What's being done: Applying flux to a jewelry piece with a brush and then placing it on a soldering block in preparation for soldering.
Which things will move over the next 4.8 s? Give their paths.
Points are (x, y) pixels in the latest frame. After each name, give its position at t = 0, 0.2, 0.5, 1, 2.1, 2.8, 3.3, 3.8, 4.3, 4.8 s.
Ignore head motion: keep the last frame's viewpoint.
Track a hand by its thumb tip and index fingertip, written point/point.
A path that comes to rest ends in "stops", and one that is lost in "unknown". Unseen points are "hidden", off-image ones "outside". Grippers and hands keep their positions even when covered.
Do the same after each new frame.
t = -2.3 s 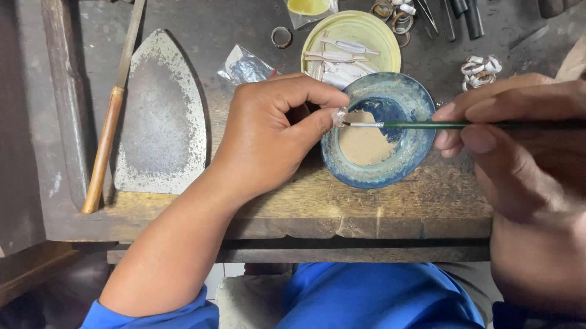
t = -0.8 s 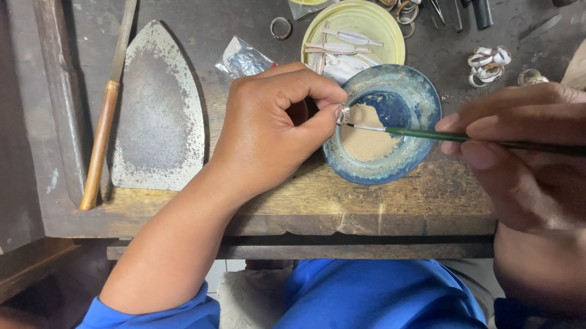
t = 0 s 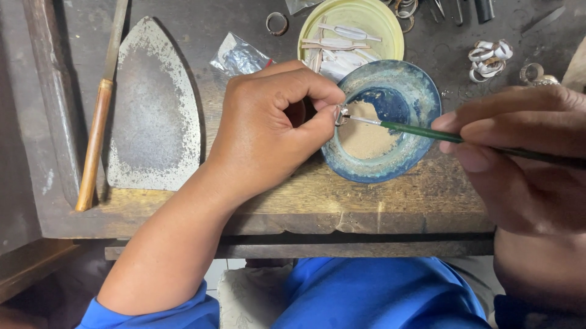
green-handled brush: (467, 141) (466, 145) (467, 143) (467, 150) hidden (546, 95) (531, 47) (517, 42) (491, 54) (489, 57)
silver ring with setting: (342, 114) (342, 114) (342, 114) (342, 114) (335, 103) (344, 106) (348, 100) (355, 102) (340, 80) (343, 84)
left hand: (331, 106)/(339, 112) (329, 108)/(336, 114) (327, 109)/(339, 112) (332, 107)/(342, 111) (326, 102)/(336, 97) (336, 109)/(343, 107) (337, 103)/(345, 99) (345, 105)/(349, 96) (329, 83)/(332, 74) (333, 89)/(336, 79)

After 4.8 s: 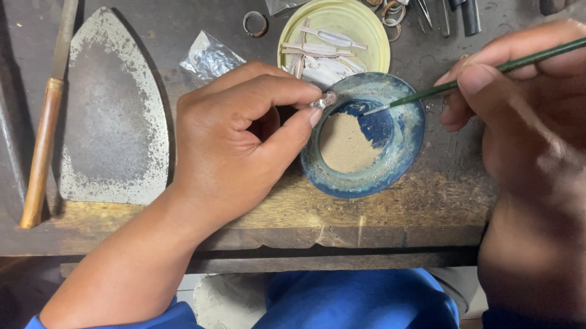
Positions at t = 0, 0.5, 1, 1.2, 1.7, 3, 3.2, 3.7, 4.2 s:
green-handled brush: (476, 78) (502, 87) (491, 122) (488, 124) (484, 129) (486, 78) (491, 82) (485, 130) (482, 132)
silver ring with setting: (324, 101) (328, 112) (336, 116) (335, 116) (336, 116) (329, 110) (331, 110) (335, 113) (335, 114)
left hand: (314, 104)/(317, 95) (323, 121)/(326, 114) (324, 123)/(329, 111) (323, 121)/(330, 113) (326, 122)/(328, 112) (319, 115)/(325, 109) (320, 116)/(326, 107) stops
right hand: (472, 70)/(485, 73) (496, 75)/(488, 76) (504, 129)/(506, 108) (499, 132)/(504, 109) (502, 141)/(507, 113) (463, 74)/(466, 77) (485, 70)/(484, 70) (495, 134)/(507, 112) (490, 135)/(498, 111)

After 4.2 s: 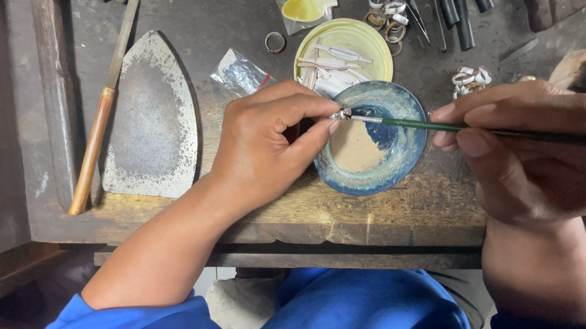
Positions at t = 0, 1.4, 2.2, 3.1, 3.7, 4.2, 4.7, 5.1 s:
green-handled brush: (469, 129) (472, 101) (466, 132) (471, 136) (493, 88) (495, 86) (487, 79) (482, 82)
left hand: (332, 118)/(337, 110) (335, 123)/(335, 119) (339, 127)/(336, 130) (339, 125)/(337, 123) (338, 126)/(338, 120) (327, 125)/(338, 119) (331, 124)/(336, 122) (332, 126)/(339, 124)
right hand: (476, 131)/(482, 110) (475, 88)/(466, 91) (480, 138)/(486, 121) (484, 139)/(488, 120) (479, 85)/(474, 84) (475, 78)/(468, 81) (458, 78)/(461, 78) (456, 84)/(449, 89)

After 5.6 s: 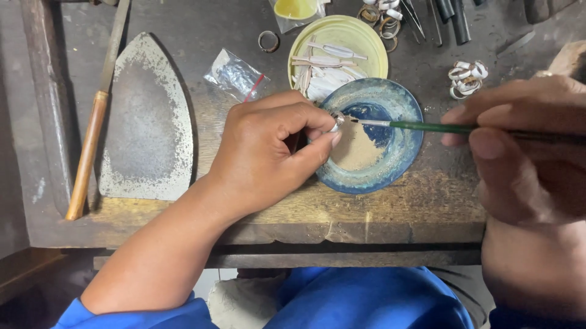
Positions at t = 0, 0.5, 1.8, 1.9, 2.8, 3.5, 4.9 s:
green-handled brush: (469, 130) (464, 143) (461, 146) (460, 146) (461, 147) (467, 142) (507, 116)
left hand: (333, 131)/(329, 138) (335, 133)/(328, 141) (335, 130)/(333, 131) (335, 130)/(333, 131) (334, 129)/(336, 120) (331, 128)/(337, 117) (326, 132)/(333, 121)
right hand: (487, 132)/(487, 119) (460, 133)/(459, 131) (461, 142)/(462, 131) (464, 148)/(468, 131) (467, 153)/(479, 136) (486, 146)/(490, 134) (494, 103)/(473, 122)

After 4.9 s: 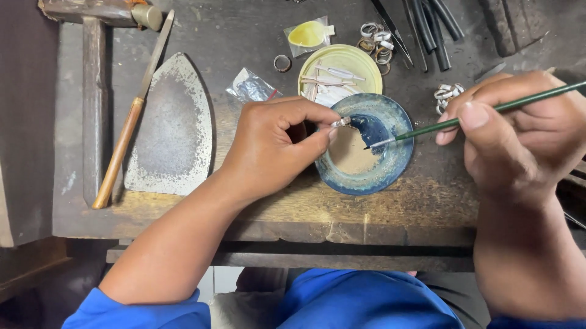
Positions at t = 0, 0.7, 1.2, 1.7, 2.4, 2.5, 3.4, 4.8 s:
green-handled brush: (476, 115) (482, 140) (512, 197) (475, 183) (414, 160) (406, 159) outside outside
silver ring with setting: (341, 122) (336, 115) (344, 123) (351, 136) (350, 139) (351, 141) outside outside
left hand: (331, 131)/(337, 122) (331, 124)/(334, 123) (332, 132)/(338, 125) (338, 143)/(343, 133) (347, 147)/(348, 138) (347, 147)/(351, 138) (253, 231)/(264, 217) (302, 249)/(296, 240)
right hand: (464, 104)/(451, 123) (455, 134)/(453, 138) (450, 169)/(448, 167) (502, 195)/(500, 190) (388, 148)/(372, 132) (385, 145)/(367, 131) outside outside

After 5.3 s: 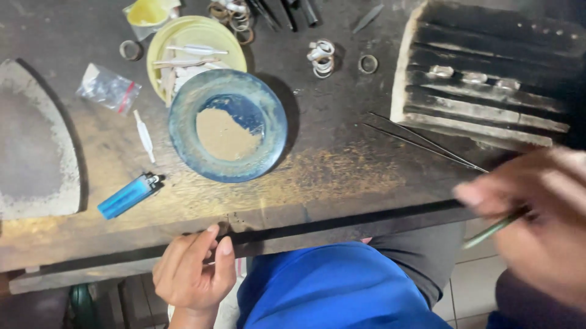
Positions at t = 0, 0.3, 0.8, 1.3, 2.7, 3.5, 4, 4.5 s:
green-handled brush: (513, 218) (371, 242) (368, 244) hidden (338, 75) (336, 89) (326, 95) (351, 106)
silver ring band: (367, 64) (367, 64) (367, 64) (367, 64) hidden hidden hidden (324, 93)
left hand: (225, 241)/(215, 229) (213, 238)/(214, 249) (199, 230)/(201, 249) (204, 217)/(208, 244) (51, 88)/(94, 119) (61, 80)/(98, 124) (63, 83)/(101, 128) (150, 111)/(161, 117)
right hand: (469, 193)/(468, 191) (348, 222)/(355, 195) (347, 209)/(355, 194) (376, 228)/(357, 190) (361, 80)/(350, 16) (344, 91)/(337, 40) (341, 109)/(330, 45) (328, 104)/(310, 50)

